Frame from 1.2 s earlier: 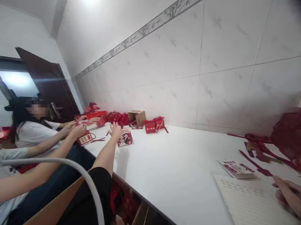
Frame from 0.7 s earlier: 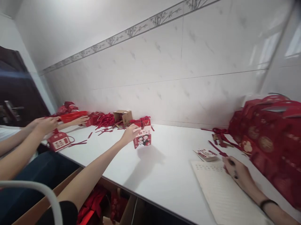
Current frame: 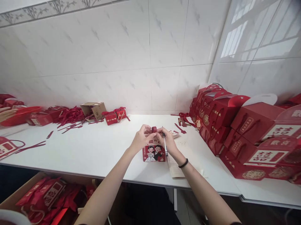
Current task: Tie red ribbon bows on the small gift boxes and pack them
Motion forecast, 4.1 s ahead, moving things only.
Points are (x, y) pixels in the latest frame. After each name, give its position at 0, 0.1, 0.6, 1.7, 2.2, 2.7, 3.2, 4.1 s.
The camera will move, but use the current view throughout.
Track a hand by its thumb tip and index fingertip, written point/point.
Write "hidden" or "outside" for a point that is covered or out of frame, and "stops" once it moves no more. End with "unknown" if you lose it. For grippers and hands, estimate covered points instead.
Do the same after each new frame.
cartoon wedding couple gift box: (154, 150) (154, 150) (154, 150) (149, 185) hidden hidden hidden (88, 193)
clear pen with black grip: (165, 144) (166, 145) (163, 143) hidden (128, 188) (135, 182) (134, 183) (119, 189)
left hand: (155, 134)/(151, 131) (154, 134)/(150, 132) (152, 134)/(156, 133) (143, 158)/(154, 153) unknown

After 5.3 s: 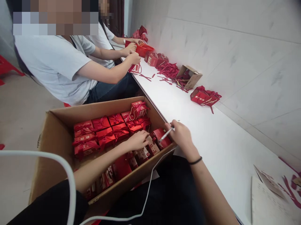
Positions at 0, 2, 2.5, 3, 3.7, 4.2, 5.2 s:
small red gift box with ribbon bow: (199, 96) (199, 91) (199, 94) (203, 110) (207, 146) (210, 148) (213, 152)
clear pen with black grip: (168, 132) hidden hidden hidden (244, 174) (215, 164) (218, 178)
left hand: (149, 142)/(150, 137) (200, 92)/(201, 82) (202, 92)/(202, 85) (203, 110)/(207, 100) (210, 134)/(207, 130) (223, 142)/(222, 142) (224, 151)/(222, 151)

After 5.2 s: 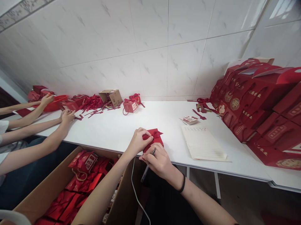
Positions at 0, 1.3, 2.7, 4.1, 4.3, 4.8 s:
small red gift box with ribbon bow: (152, 141) (155, 144) (156, 144) (158, 145) (157, 144) (157, 141)
clear pen with black grip: (148, 166) (172, 154) (172, 135) (177, 134) (175, 136) (156, 162)
right hand: (144, 156)/(147, 162) (165, 142)/(171, 145) (163, 132)/(166, 130) (165, 131)/(169, 131) (165, 131)/(169, 130) (151, 153)/(150, 150)

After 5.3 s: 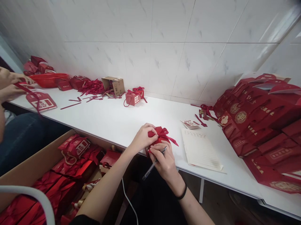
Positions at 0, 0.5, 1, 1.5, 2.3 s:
clear pen with black grip: (153, 165) (181, 151) (186, 154) (173, 139) (177, 138)
left hand: (156, 135)/(157, 136) (157, 135)/(157, 136) (156, 135)/(157, 137) (150, 130)/(145, 137) (149, 131)/(147, 138)
right hand: (152, 150)/(149, 151) (175, 138)/(176, 138) (173, 143)/(177, 146) (162, 131)/(166, 130) (165, 132)/(170, 134)

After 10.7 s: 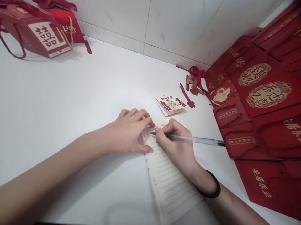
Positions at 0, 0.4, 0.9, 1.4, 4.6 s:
clear pen with black grip: (189, 139) (183, 155) (188, 138) (186, 139) hidden
left hand: (152, 148)/(153, 130) (153, 146)/(153, 129) (154, 149)/(152, 129) (154, 149)/(153, 129) (28, 58)/outside
right hand: (156, 130)/(166, 139) (151, 138)/(164, 149) (159, 128)/(170, 140) (156, 131)/(167, 141) unknown

